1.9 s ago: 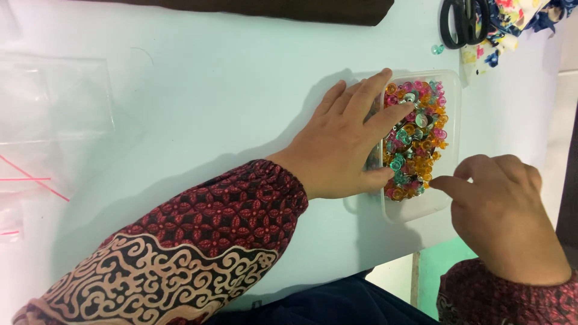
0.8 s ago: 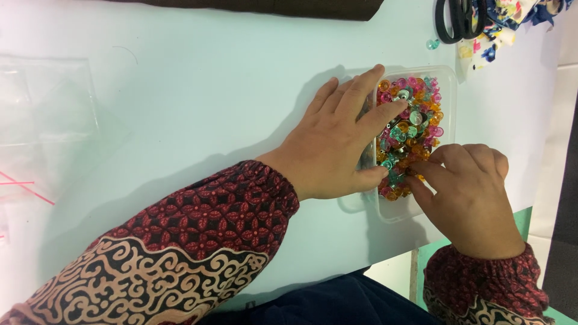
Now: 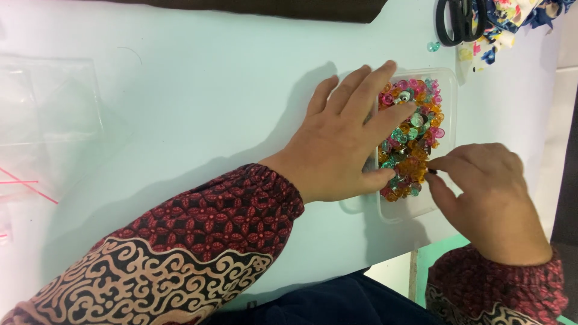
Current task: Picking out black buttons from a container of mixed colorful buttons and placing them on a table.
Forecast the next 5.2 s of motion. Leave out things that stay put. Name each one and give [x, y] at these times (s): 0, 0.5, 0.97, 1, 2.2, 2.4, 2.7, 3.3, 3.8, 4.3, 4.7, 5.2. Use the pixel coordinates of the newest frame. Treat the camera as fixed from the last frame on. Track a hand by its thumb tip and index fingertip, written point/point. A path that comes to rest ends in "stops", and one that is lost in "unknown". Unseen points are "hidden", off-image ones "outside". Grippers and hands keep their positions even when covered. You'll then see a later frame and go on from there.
clear plastic container of colorful buttons: [415, 144] [411, 138] [412, 144] [412, 143] [412, 144] [412, 144] [414, 140] [409, 136] [401, 145] stops
black button: hidden hidden hidden hidden [415, 180] hidden hidden hidden [406, 236] [273, 206] [259, 191] [259, 191]
left hand: [392, 171]/[412, 109] [405, 168]/[428, 168] [382, 163]/[418, 159] [381, 164]/[419, 159] [390, 154]/[420, 161] [395, 153]/[422, 159] [403, 186]/[424, 193] [395, 209]/[402, 217] [383, 233]/[393, 242] [255, 188]/[263, 180] [253, 194]/[265, 181] [363, 202]/[371, 170]
right hand: [432, 174]/[434, 167] [462, 167]/[451, 166] [443, 170]/[433, 180] [446, 170]/[428, 171] [438, 183]/[439, 195] [420, 188]/[431, 186] [434, 172]/[424, 155] [426, 179]/[430, 188] [410, 245]/[417, 244] [279, 223]/[286, 224] [292, 239]/[295, 236] [384, 171]/[387, 133]

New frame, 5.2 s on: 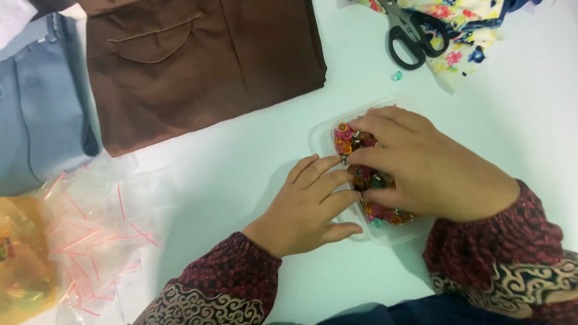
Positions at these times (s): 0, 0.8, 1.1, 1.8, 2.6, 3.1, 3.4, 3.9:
black button: hidden hidden [361, 182] [361, 187] [332, 193] [337, 198] hidden hidden
left hand: [359, 229]/[354, 198] [355, 215]/[355, 196] [353, 213]/[354, 195] [353, 210]/[356, 194] [321, 189]/[339, 187] [335, 200]/[339, 195] [333, 206]/[335, 200] [245, 230]/[242, 229]
right hand: [368, 195]/[352, 162] [375, 173]/[385, 177] [383, 179]/[397, 184] [370, 186]/[387, 194] [396, 177]/[400, 191] [379, 186]/[391, 195] [379, 181]/[391, 188] [292, 250]/[280, 253]

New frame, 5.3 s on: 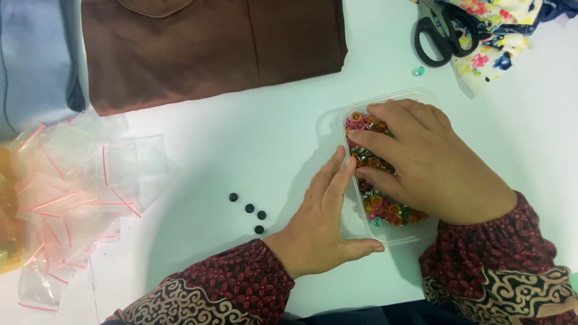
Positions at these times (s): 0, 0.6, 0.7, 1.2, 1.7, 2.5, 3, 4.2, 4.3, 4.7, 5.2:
black button: hidden hidden hidden hidden hidden [325, 182] hidden [327, 195] [327, 195] [325, 194] [282, 195]
left hand: [380, 248]/[352, 158] [378, 248]/[352, 160] [378, 248]/[353, 161] [377, 248]/[355, 159] [380, 247]/[357, 160] [310, 177]/[341, 172] [335, 188]/[347, 183] [327, 206]/[349, 197] [326, 205]/[348, 196] [329, 198]/[343, 189] [199, 192]/[204, 183]
right hand: [363, 164]/[354, 136] [425, 169]/[398, 157] [413, 148]/[383, 134] [411, 188]/[380, 183] [382, 153]/[377, 149] [358, 166]/[347, 145] [393, 152]/[364, 151] [357, 142]/[339, 133] [358, 144]/[341, 136] [357, 137]/[357, 129] [257, 215]/[262, 206]

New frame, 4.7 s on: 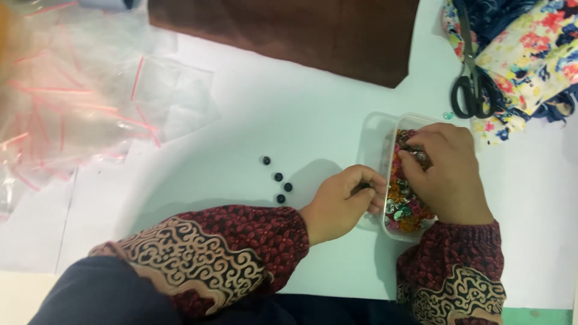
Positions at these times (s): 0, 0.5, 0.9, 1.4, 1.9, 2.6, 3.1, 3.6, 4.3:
black button: [363, 186] [325, 175] [294, 165] [255, 154] stops
black button: hidden [350, 177] [292, 165] stops
left hand: [368, 191]/[383, 187] [261, 143]/[275, 135] [259, 158]/[278, 146] [271, 160]/[284, 142] [402, 244]/[404, 171] [391, 239]/[398, 178] [389, 240]/[396, 183] stops
right hand: [404, 148]/[409, 142] [334, 180]/[345, 173] [289, 168]/[281, 159] [364, 191]/[357, 183] [441, 144]/[421, 126] [430, 146]/[403, 128] [413, 136]/[400, 122] [408, 141]/[398, 124] [406, 144]/[398, 134]

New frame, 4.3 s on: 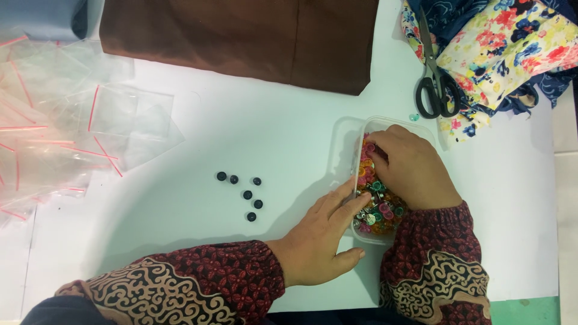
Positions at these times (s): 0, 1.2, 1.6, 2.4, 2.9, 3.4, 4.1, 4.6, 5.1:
black button: hidden hidden hidden hidden [385, 152] [336, 200] [322, 202] [325, 200] hidden
black button: hidden hidden hidden hidden hidden hidden hidden [380, 147] [391, 150]
left hand: [362, 253]/[367, 195] [354, 228]/[366, 201] [355, 230]/[368, 203] [357, 232]/[369, 205] [356, 229]/[369, 206] [317, 184]/[342, 182] [331, 210]/[350, 195] [333, 200]/[350, 197] [327, 205]/[347, 191]
right hand: [373, 152]/[365, 143] [413, 149]/[407, 135] [401, 156]/[378, 138] [408, 154]/[388, 142] [386, 155]/[384, 146] [391, 159]/[383, 146] [377, 152]/[373, 143] [378, 153]/[374, 142] [399, 150]/[399, 144]

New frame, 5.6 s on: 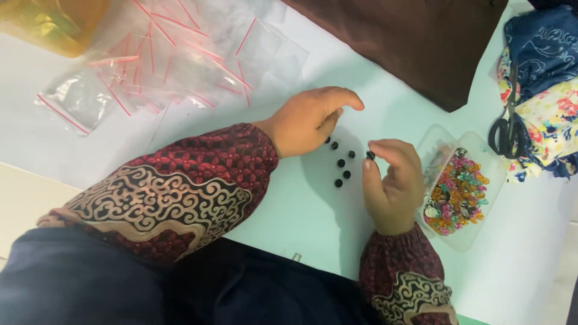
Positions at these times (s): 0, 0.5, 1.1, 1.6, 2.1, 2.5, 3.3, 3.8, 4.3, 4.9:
black button: [334, 145] [334, 145] [334, 145] [327, 151] [329, 163] stops
black button: [327, 140] hidden hidden [325, 145] [324, 156] stops
black button: [370, 155] [348, 134] [350, 123] [341, 136] [337, 152] stops
left hand: [337, 111]/[362, 108] [331, 123]/[367, 122] [324, 135]/[375, 106] [323, 154]/[364, 112] [332, 144]/[364, 107] [364, 170]/[392, 151] [436, 218]/[451, 190] [429, 223]/[444, 203] stops
right hand: [369, 157]/[374, 146] [354, 134]/[348, 129] [376, 136]/[378, 109] [379, 146]/[381, 117] [378, 154]/[376, 128] [414, 181]/[407, 165] [464, 165]/[459, 145] [459, 199]/[451, 185] [469, 213]/[451, 198] [465, 183]/[447, 167]

